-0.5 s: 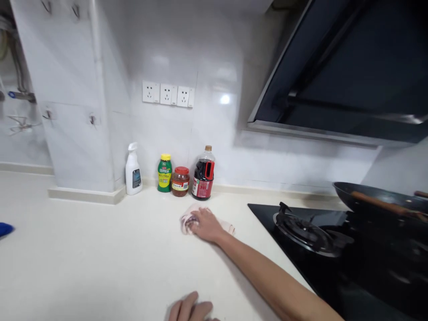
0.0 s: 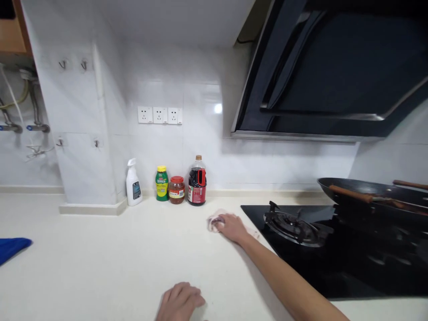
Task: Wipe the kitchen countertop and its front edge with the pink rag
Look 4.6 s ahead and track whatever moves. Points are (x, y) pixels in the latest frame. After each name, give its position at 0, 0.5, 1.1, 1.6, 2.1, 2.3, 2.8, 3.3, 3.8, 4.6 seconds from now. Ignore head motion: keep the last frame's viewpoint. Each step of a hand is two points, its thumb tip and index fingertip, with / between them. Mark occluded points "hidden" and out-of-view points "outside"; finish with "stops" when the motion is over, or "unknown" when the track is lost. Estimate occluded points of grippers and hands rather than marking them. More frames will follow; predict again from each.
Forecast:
pink rag: (221, 223) (251, 255) (278, 290) (182, 276) outside outside outside (232, 317) (264, 285) outside
right hand: (217, 224)/(217, 220) (247, 262)/(245, 245) (287, 320)/(274, 281) (168, 297)/(176, 273) outside outside outside (232, 296)/(230, 273) (248, 278)/(249, 259) outside

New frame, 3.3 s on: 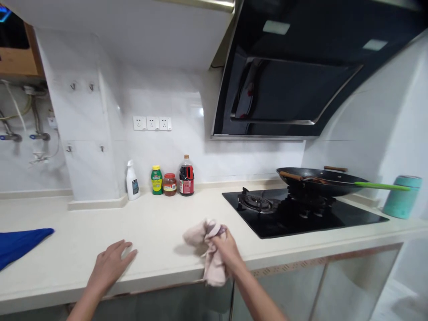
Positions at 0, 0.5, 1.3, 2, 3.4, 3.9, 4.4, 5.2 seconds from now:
pink rag: (211, 250) (233, 237) (167, 261) (221, 216) (125, 236) (207, 215) (171, 211) (164, 219)
left hand: (132, 252)/(131, 246) (132, 252)/(130, 247) (131, 254)/(130, 247) (131, 257)/(131, 250) (127, 254)/(128, 247) (127, 255)/(129, 247) (122, 253)/(123, 245) (118, 262)/(123, 251)
right hand: (211, 238)/(211, 229) (223, 233)/(225, 224) (161, 275)/(156, 261) (211, 215)/(214, 210) (117, 241)/(117, 233) (201, 215)/(202, 211) (164, 210)/(168, 206) unknown

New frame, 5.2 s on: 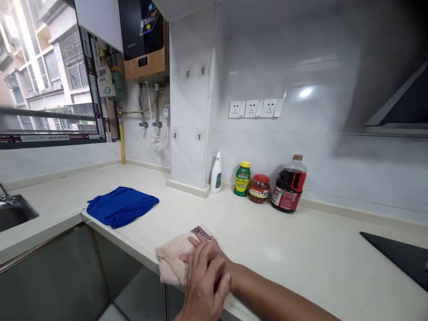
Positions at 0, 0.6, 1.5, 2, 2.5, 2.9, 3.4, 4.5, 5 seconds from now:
pink rag: (253, 226) (247, 233) (276, 239) (345, 286) (196, 269) (215, 283) outside (173, 256) (246, 297)
left hand: (216, 268)/(220, 257) (174, 233)/(174, 231) (167, 228)/(163, 227) (171, 228)/(169, 228) (171, 229)/(172, 229) (171, 227)/(169, 227) (171, 228)/(169, 226) (170, 227)/(173, 227) (222, 268)/(221, 252)

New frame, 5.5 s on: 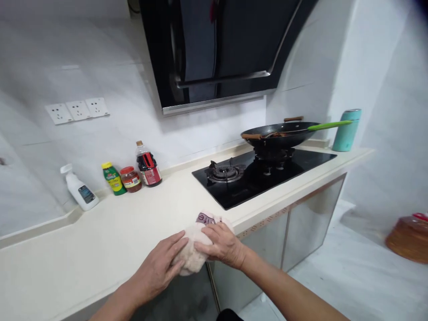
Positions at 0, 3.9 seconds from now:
pink rag: (199, 243) (289, 179)
right hand: (200, 250)/(195, 246) (292, 188)/(299, 180)

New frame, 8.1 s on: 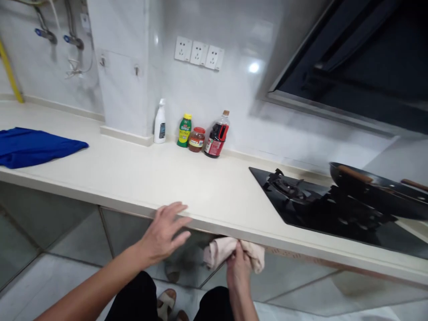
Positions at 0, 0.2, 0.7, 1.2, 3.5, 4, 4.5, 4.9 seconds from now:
pink rag: (233, 252) (235, 256) (150, 235) hidden (228, 266) (205, 274) (220, 230) (253, 208)
left hand: (185, 229)/(190, 219) (137, 202)/(141, 192) (120, 192)/(123, 188) (117, 191)/(121, 186) (111, 189)/(117, 182) (112, 189)/(117, 185) (106, 192)/(113, 187) (106, 193)/(113, 187)
right hand: (239, 242)/(237, 237) (240, 243)/(239, 238) (153, 230)/(148, 230) unknown

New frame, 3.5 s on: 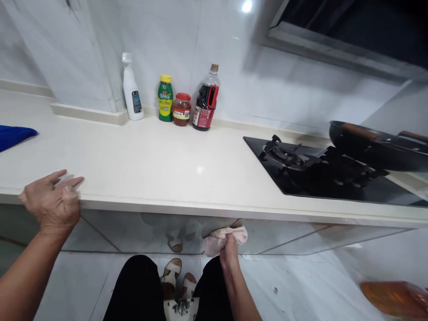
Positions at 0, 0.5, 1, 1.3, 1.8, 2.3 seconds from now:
pink rag: (225, 240) (202, 257) (214, 215) (249, 184) (240, 185) (164, 188)
right hand: (226, 233)/(223, 229) (219, 247)/(212, 237) (234, 202)/(228, 190) (259, 174)/(257, 160) (244, 183)/(240, 173) (155, 206)/(159, 176)

